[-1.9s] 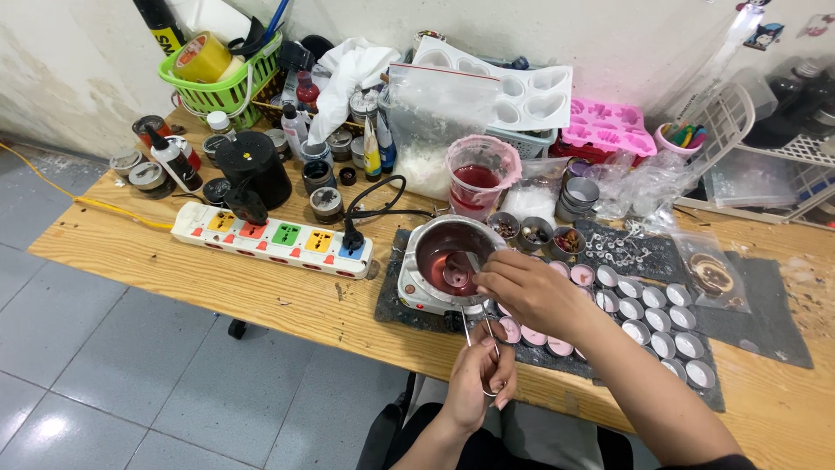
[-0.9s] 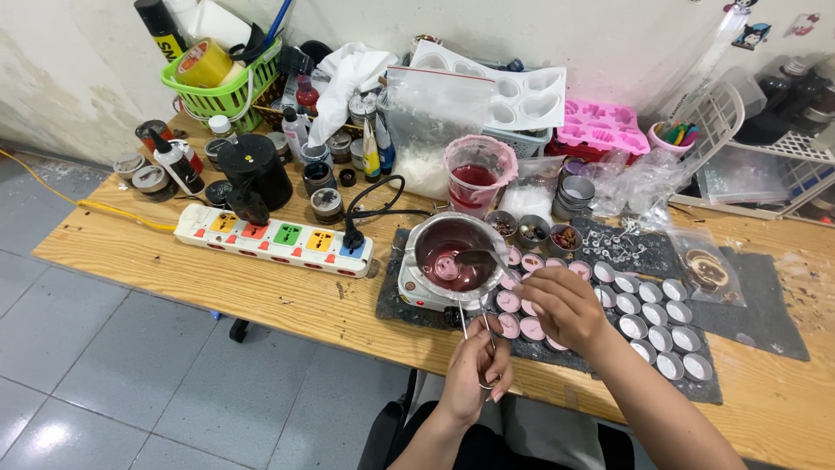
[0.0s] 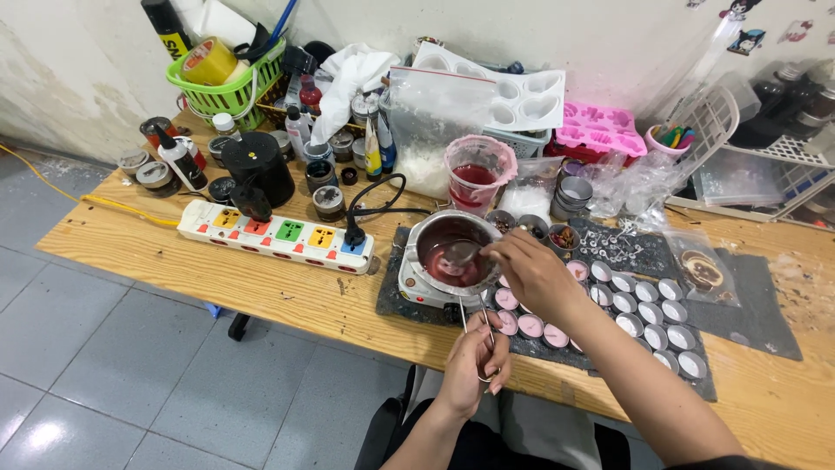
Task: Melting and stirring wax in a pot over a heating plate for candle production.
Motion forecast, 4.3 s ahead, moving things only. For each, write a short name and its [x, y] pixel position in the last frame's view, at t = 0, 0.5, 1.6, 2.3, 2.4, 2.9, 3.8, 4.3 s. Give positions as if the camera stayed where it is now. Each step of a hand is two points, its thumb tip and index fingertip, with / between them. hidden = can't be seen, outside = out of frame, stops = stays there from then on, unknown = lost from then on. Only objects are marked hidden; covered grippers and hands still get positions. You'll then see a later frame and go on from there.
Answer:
steel melting pot with wire handle: [455, 253] [452, 255] [488, 246] [479, 240] stops
metal spoon: [472, 251] [470, 267] [503, 251] [507, 247] [512, 241] [513, 242] [511, 242] [506, 239]
left hand: [481, 326]/[500, 328] [476, 324]/[498, 327] [493, 315]/[514, 320] [479, 301]/[518, 315] [479, 300]/[519, 316] [480, 301]/[518, 317] [481, 311]/[478, 306] [442, 290]/[423, 271]
right hand: [492, 259]/[488, 251] [496, 276]/[488, 267] [528, 263]/[513, 254] [535, 253]/[521, 243] [532, 244]/[526, 237] [530, 243]/[527, 237] [524, 245]/[521, 237] [524, 247]/[517, 235]

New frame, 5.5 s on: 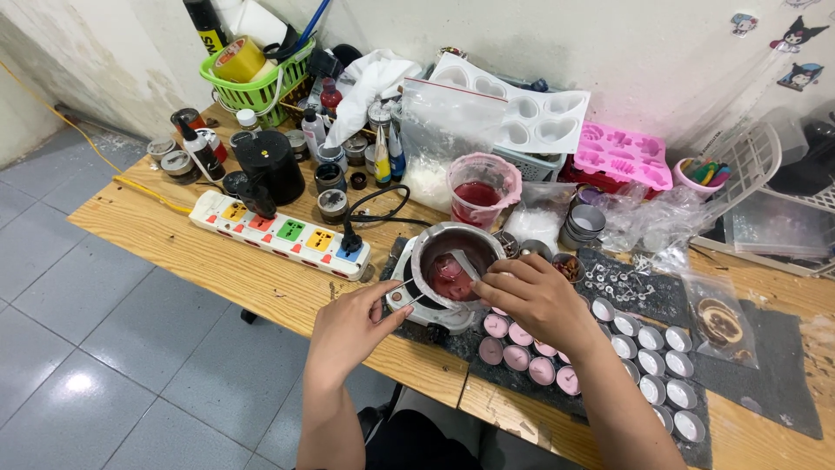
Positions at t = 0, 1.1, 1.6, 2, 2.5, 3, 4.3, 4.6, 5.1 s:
steel melting pot with wire handle: [458, 265] [458, 266] [457, 266] [457, 267] [457, 266] [456, 272] [458, 267] [448, 266] [434, 265]
metal spoon: [466, 266] [466, 270] [470, 264] [472, 262] [454, 292] [475, 275] [455, 266] stops
metal tweezers: hidden hidden hidden hidden hidden hidden [581, 339] [598, 288] [456, 280]
aluminium tealight cup: hidden hidden hidden hidden hidden [444, 290] [444, 290] [444, 290] [426, 290]
left hand: [409, 310]/[396, 287] [409, 312]/[399, 287] [409, 312]/[399, 287] [409, 312]/[398, 288] [409, 312]/[400, 285] [406, 315]/[399, 286] [407, 322]/[397, 297] [397, 320]/[387, 294] [388, 321]/[376, 294]
right hand: [488, 302]/[476, 286] [484, 299]/[476, 285] [484, 283]/[483, 273] [491, 275]/[488, 266] [480, 331]/[473, 315] [532, 295]/[522, 290] [579, 358]/[596, 370] [604, 310]/[606, 303] [457, 280]/[474, 275]

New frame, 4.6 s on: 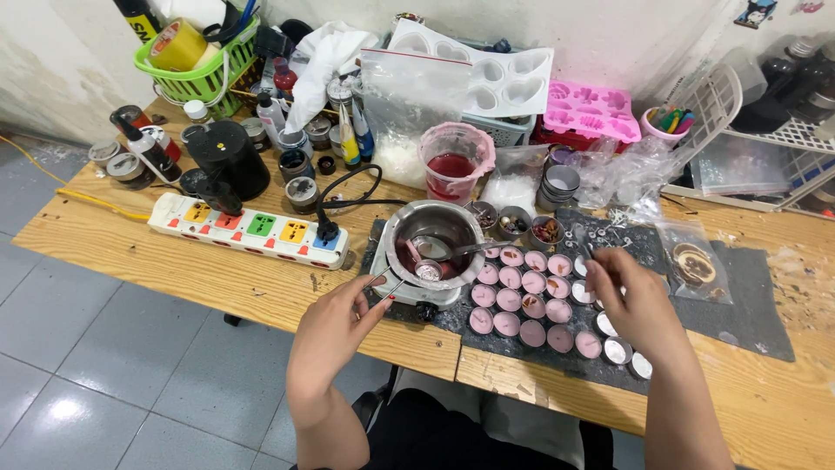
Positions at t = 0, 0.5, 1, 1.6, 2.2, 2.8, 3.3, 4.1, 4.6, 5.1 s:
steel melting pot with wire handle: [433, 244] [419, 244] [417, 245] [416, 244] [416, 243] [419, 240] stops
metal tweezers: [583, 248] [442, 257] [448, 245] [475, 263] [490, 267] [492, 265] [494, 262] [628, 320] [616, 299] [609, 270]
aluminium tealight cup: [428, 272] [414, 270] [421, 258] [438, 257] [453, 248] [450, 245] [454, 244] [607, 320] stops
left hand: [387, 304]/[374, 279] [378, 307]/[363, 281] [378, 309]/[362, 294] [382, 309]/[365, 302] [384, 310]/[369, 309] [404, 334]/[401, 309] [425, 309]/[460, 320] [450, 309]/[471, 312] stops
right hand: [591, 269]/[592, 263] [444, 257]/[460, 250] [457, 246]/[472, 243] [497, 277]/[502, 268] [507, 279]/[512, 276] [505, 277]/[510, 274] [507, 273]/[512, 270] [631, 324]/[638, 324] [620, 306]/[631, 307] [614, 283]/[623, 280]

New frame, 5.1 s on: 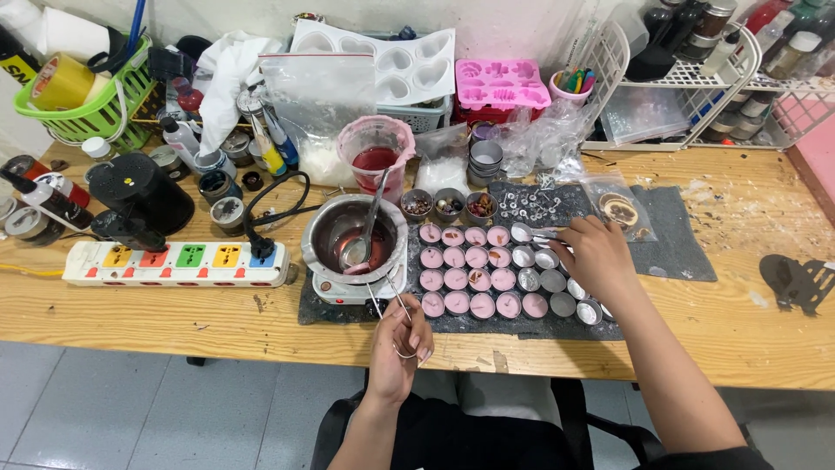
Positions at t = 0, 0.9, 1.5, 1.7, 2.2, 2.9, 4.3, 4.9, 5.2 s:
metal tweezers: [545, 236] [550, 212] [545, 215] [543, 212] [542, 212] [540, 214] [544, 211] [567, 199] [476, 221]
right hand: [551, 247]/[560, 243] [554, 229]/[562, 232] [546, 232]/[553, 226] [544, 230]/[550, 225] [552, 233]/[554, 234] [545, 231]/[549, 230] [547, 231]/[553, 228] [568, 215]/[565, 210] [492, 228]/[487, 217]

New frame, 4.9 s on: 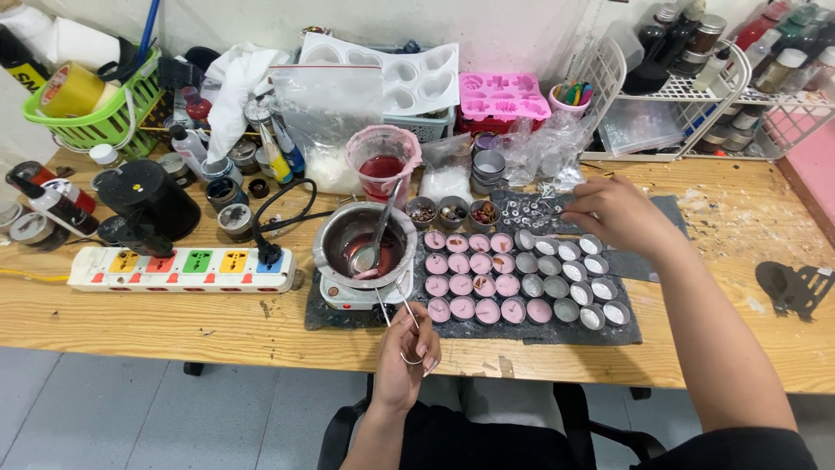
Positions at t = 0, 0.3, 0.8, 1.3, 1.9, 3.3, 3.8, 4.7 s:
metal tweezers: [569, 206] [480, 228] [405, 245] [392, 248] [414, 237] [394, 231] [410, 249] [390, 254]
left hand: [405, 316]/[425, 317] [407, 318]/[427, 319] [410, 322]/[431, 326] [417, 324]/[438, 329] [416, 323]/[437, 328] [418, 328]/[437, 331] [429, 326]/[444, 330] [423, 324]/[442, 329]
right hand: [570, 222]/[567, 217] [499, 234]/[494, 223] [422, 252]/[422, 243] [404, 258]/[414, 247] [423, 244]/[421, 232] [399, 224]/[408, 223] [428, 239]/[422, 239] [402, 253]/[405, 245]

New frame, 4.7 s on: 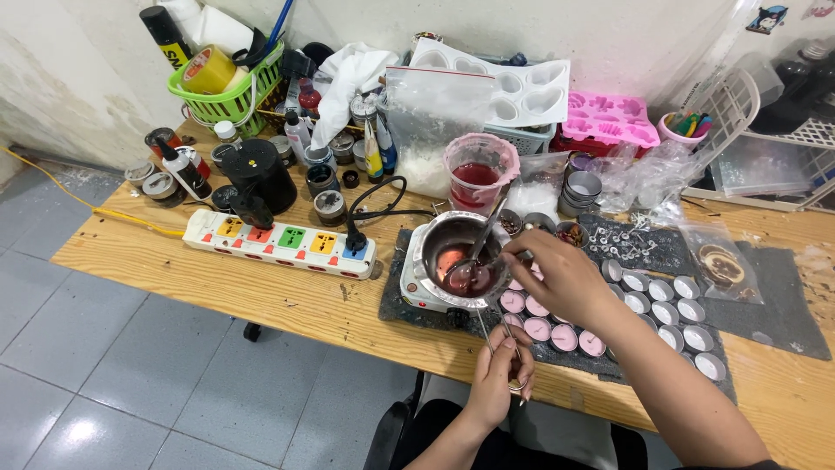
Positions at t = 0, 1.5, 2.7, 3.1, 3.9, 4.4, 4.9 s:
metal tweezers: [502, 262] [606, 310] hidden [587, 318] hidden hidden hidden
right hand: [506, 263]/[508, 256] [601, 318]/[613, 319] [480, 206]/[482, 201] [514, 242]/[510, 233] [503, 284]/[502, 270] [510, 254]/[507, 243] [505, 262]/[506, 255]

